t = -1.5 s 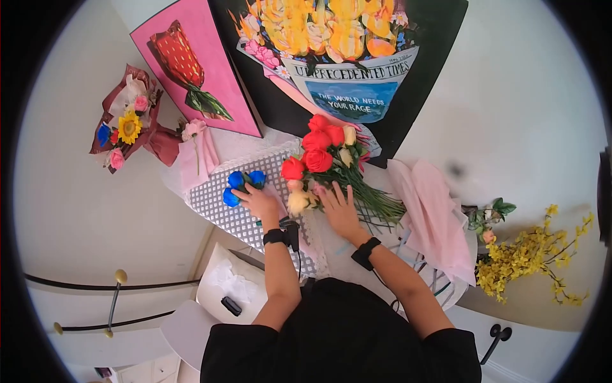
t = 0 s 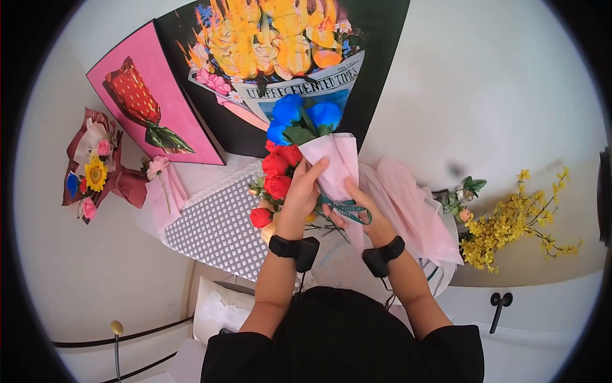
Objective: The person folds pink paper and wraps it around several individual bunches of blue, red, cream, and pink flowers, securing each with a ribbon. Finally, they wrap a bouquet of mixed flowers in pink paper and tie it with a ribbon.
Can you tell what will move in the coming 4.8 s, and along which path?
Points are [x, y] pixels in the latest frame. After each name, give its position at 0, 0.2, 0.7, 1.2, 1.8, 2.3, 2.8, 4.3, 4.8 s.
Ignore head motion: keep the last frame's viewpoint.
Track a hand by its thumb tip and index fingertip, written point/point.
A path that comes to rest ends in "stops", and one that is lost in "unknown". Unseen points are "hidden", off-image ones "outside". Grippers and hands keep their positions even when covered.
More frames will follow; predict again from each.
bunch of blue roses: [306, 123] [297, 118] [269, 124] [266, 131] [232, 141] [238, 128] [202, 153] [275, 149] [282, 156]
pink wrapping paper: [337, 172] [333, 169] [323, 159] [325, 164] [299, 163] [310, 155] [275, 165] [358, 193] [404, 181]
dark green ribbon: [342, 207] [340, 199] [333, 185] [345, 193] [398, 189] [349, 188] [394, 193] [385, 217] [385, 217]
left hand: [324, 158]/[325, 149] [326, 152]/[320, 141] [312, 146]/[303, 135] [312, 151]/[302, 140] [271, 150]/[257, 145] [284, 141]/[271, 133] [243, 153]/[232, 149] [298, 143]/[306, 134] [304, 150]/[298, 144]
right hand: [353, 176]/[327, 196] [366, 170]/[339, 180] [352, 190]/[354, 185] [355, 183]/[356, 181] [476, 187]/[460, 201] [348, 200]/[348, 188] [450, 179]/[443, 183] [375, 197]/[364, 214] [425, 193]/[430, 187]

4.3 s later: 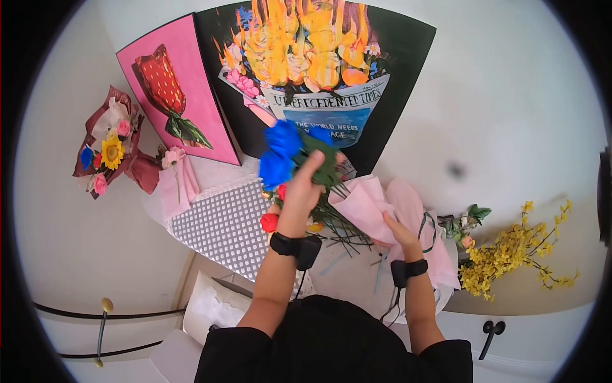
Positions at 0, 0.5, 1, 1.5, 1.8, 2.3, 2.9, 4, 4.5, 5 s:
bunch of blue roses: [296, 155] [301, 164] [343, 183] [324, 184] [317, 185] [330, 184] [305, 186] [279, 200] [278, 213] [278, 212]
pink wrapping paper: [368, 208] [413, 202] [426, 222] stops
bunch of red, cream and pink flowers: [320, 209] [320, 209] [320, 209] [307, 199] [305, 199] [308, 200] [309, 204] [306, 197] [301, 198] [303, 203]
left hand: [320, 153]/[327, 145] [322, 161]/[317, 155] [332, 182]/[308, 174] [296, 176]/[284, 164] [287, 183]/[279, 172] [345, 211]/[354, 207] [337, 210]/[353, 200] [310, 214]/[305, 183] [307, 219]/[308, 198] [304, 187]/[300, 176]
right hand: [383, 213]/[371, 230] [431, 215]/[437, 211] [349, 214]/[359, 194] [329, 212]/[335, 190] [325, 214]/[331, 190] [362, 231]/[367, 215] [374, 214]/[378, 206] [331, 209]/[338, 197] [324, 207]/[325, 193] [336, 209]/[330, 196]

